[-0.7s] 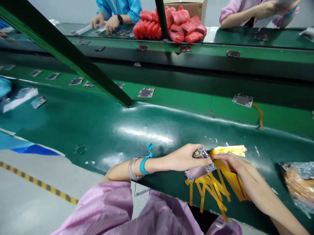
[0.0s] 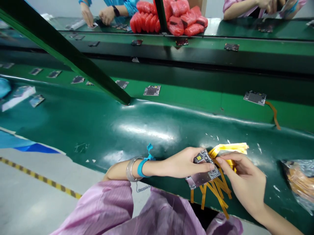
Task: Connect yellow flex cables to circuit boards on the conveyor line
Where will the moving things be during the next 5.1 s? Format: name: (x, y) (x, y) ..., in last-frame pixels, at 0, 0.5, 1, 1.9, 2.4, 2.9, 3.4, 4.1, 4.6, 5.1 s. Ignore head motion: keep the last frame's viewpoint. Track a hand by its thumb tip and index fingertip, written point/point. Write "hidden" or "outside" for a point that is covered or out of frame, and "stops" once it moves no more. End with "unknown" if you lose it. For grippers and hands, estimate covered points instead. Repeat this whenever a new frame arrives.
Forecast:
grey circuit board: (203, 169) (203, 170) (203, 169) (201, 165) (217, 111) (246, 96) stops
grey circuit board: (122, 84) (122, 84) (122, 84) (122, 84) (122, 84) (145, 87) (195, 113) (214, 163) (203, 165) (199, 174)
yellow flex cable: (223, 163) (226, 166) (226, 164) (221, 160) (241, 110) (263, 112) stops
yellow flex cable: hidden hidden hidden hidden hidden hidden (215, 165) (239, 165) (229, 182) (236, 185)
left hand: (216, 168)/(205, 167) (216, 167)/(206, 167) (216, 168)/(205, 168) (213, 157)/(207, 165) (178, 98)/(179, 97) (147, 95)/(149, 87) (189, 118)/(188, 111) (217, 177)/(208, 163) (218, 161)/(207, 157) (215, 177)/(208, 170)
right hand: (218, 159)/(220, 160) (218, 160)/(220, 162) (218, 162)/(220, 164) (237, 154)/(218, 148) (228, 113)/(225, 110) (241, 124)/(240, 121) (209, 158)/(210, 164) (225, 158)/(225, 160) (232, 164)/(233, 171) (219, 171)/(222, 180)

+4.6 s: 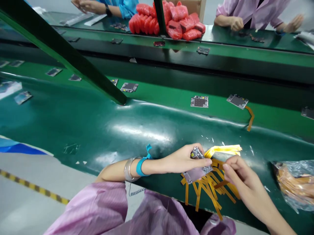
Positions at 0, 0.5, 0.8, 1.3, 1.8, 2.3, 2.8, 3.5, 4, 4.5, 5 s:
grey circuit board: (198, 166) (194, 177) (194, 179) (192, 175) (189, 171) (189, 104) (251, 106) stops
grey circuit board: (130, 87) (130, 87) (130, 87) (130, 87) (130, 87) (130, 87) (164, 81) (207, 154) (206, 160) (204, 160) (197, 148)
yellow flex cable: (222, 183) (233, 195) (231, 193) (224, 186) (213, 179) (201, 107) (272, 119) stops
yellow flex cable: hidden hidden hidden hidden hidden hidden (209, 159) (233, 151) (225, 159) (225, 162) (221, 151)
left hand: (213, 162)/(202, 158) (210, 178)/(203, 172) (209, 180)/(203, 174) (206, 177)/(197, 175) (209, 162)/(193, 166) (157, 98)/(161, 84) (162, 87)/(159, 83) (209, 165)/(206, 146) (209, 171)/(208, 160) (204, 170)/(201, 165) (208, 153)/(198, 147)
right hand: (226, 165)/(227, 172) (213, 172)/(216, 181) (212, 174)/(215, 183) (205, 173)/(208, 181) (212, 159)/(204, 165) (200, 103)/(199, 104) (211, 158)/(210, 161) (235, 152)/(233, 151) (214, 164)/(217, 157) (217, 161)/(217, 161) (221, 159)/(222, 150)

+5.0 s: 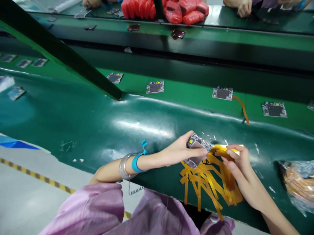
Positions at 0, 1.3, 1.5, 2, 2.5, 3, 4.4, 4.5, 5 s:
grey circuit board: (197, 149) (199, 165) (199, 166) (198, 167) (195, 166) (225, 135) (234, 98) stops
grey circuit board: (155, 87) (155, 87) (155, 87) (155, 87) (155, 87) (155, 87) (182, 189) (185, 197) outside
yellow flex cable: (223, 151) (221, 167) (223, 168) (224, 172) (227, 173) (293, 164) (277, 124) stops
yellow flex cable: hidden hidden hidden hidden hidden hidden (217, 181) (216, 192) (234, 212)
left hand: (209, 154)/(198, 146) (213, 171)/(204, 167) (212, 172)/(204, 169) (208, 175)/(208, 171) (210, 170)/(197, 169) (208, 101)/(209, 85) (188, 178)/(175, 169) (188, 186)/(174, 178) (205, 223)/(214, 211)
right hand: (223, 160)/(225, 149) (218, 167)/(220, 171) (217, 170)/(218, 174) (214, 174)/(214, 178) (210, 171)/(209, 172) (243, 141)/(241, 139) (223, 185)/(226, 173) (211, 191)/(214, 186) (220, 209)/(219, 213)

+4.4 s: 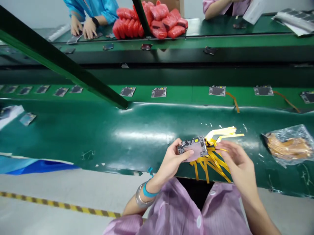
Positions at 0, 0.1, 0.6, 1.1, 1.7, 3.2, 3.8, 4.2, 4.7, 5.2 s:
grey circuit board: (192, 149) (195, 155) (212, 177) (198, 127) (194, 132) (201, 132) (228, 120) (246, 99) (224, 82) (224, 82)
grey circuit board: (159, 92) (159, 92) (159, 92) (159, 92) (159, 92) (159, 92) (159, 92) (208, 90) (185, 113) (205, 130)
yellow flex cable: (216, 149) (216, 160) (243, 173) (215, 133) (204, 127) (219, 129) (249, 112) (274, 98) (239, 91) (239, 91)
left hand: (195, 150)/(185, 149) (196, 157)/(184, 156) (213, 181)/(218, 171) (201, 127)/(198, 125) (208, 136)/(207, 133) (211, 141)/(205, 143) (224, 111)/(223, 118) (205, 96)/(208, 85) (189, 111)/(187, 113) (209, 133)/(203, 132)
right hand: (220, 150)/(221, 142) (213, 158)/(215, 154) (222, 170)/(222, 172) (209, 139)/(210, 140) (214, 135)/(215, 138) (212, 144)/(208, 145) (227, 129)/(225, 129) (244, 110)/(241, 110) (211, 123)/(211, 122) (225, 125)/(228, 124)

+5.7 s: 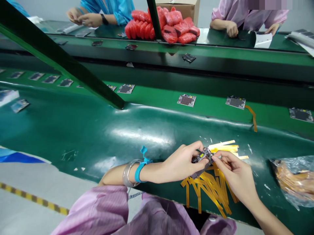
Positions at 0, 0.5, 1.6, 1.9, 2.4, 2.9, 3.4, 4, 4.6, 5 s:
grey circuit board: (202, 163) (196, 155) (192, 166) (191, 164) (172, 89) (185, 93) stops
grey circuit board: (126, 88) (126, 88) (126, 88) (126, 88) (126, 88) (154, 92) (198, 153) (201, 159) (192, 160) (191, 163)
yellow flex cable: (223, 159) (223, 152) (220, 169) (214, 159) (191, 90) (259, 103) stops
yellow flex cable: hidden hidden hidden hidden hidden (209, 158) (224, 149) (222, 160) (216, 165) (219, 171)
left hand: (208, 162)/(202, 160) (210, 153)/(202, 150) (204, 168)/(201, 167) (204, 168)/(195, 164) (182, 88)/(180, 84) (161, 98)/(158, 91) (206, 144)/(201, 143) (208, 160)/(206, 153) (205, 162)/(205, 158) (203, 167)/(207, 162)
right hand: (215, 157)/(214, 159) (223, 161)/(222, 153) (205, 163)/(211, 175) (205, 159)/(207, 174) (224, 148)/(217, 146) (208, 158)/(205, 156) (222, 151)/(222, 149) (214, 159)/(211, 160) (211, 160)/(216, 173) (208, 167)/(212, 177)

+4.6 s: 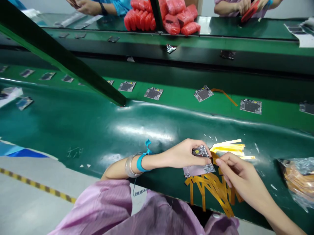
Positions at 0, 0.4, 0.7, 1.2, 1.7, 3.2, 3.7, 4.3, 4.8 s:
grey circuit board: (199, 162) (197, 165) (196, 167) (185, 96) (214, 85) stops
grey circuit board: (154, 93) (154, 93) (154, 93) (154, 93) (175, 97) (204, 161) (199, 164) (196, 168) (194, 162)
yellow flex cable: (223, 166) (226, 173) (232, 180) (213, 98) (253, 89) stops
yellow flex cable: hidden hidden hidden hidden (226, 149) (226, 165) (226, 170) (230, 176) (223, 169)
left hand: (211, 163)/(210, 159) (208, 168)/(213, 163) (210, 173)/(208, 167) (201, 89)/(196, 94) (177, 105)/(178, 89) (212, 158)/(201, 155) (213, 164)/(208, 160) (209, 170)/(206, 168) (213, 163)/(204, 161)
right hand: (218, 161)/(222, 173) (214, 168)/(217, 177) (212, 168)/(214, 179) (234, 144)/(223, 138) (236, 155)/(229, 151) (216, 161)/(215, 161) (216, 164)/(222, 180) (212, 170)/(217, 186) (219, 162)/(209, 156)

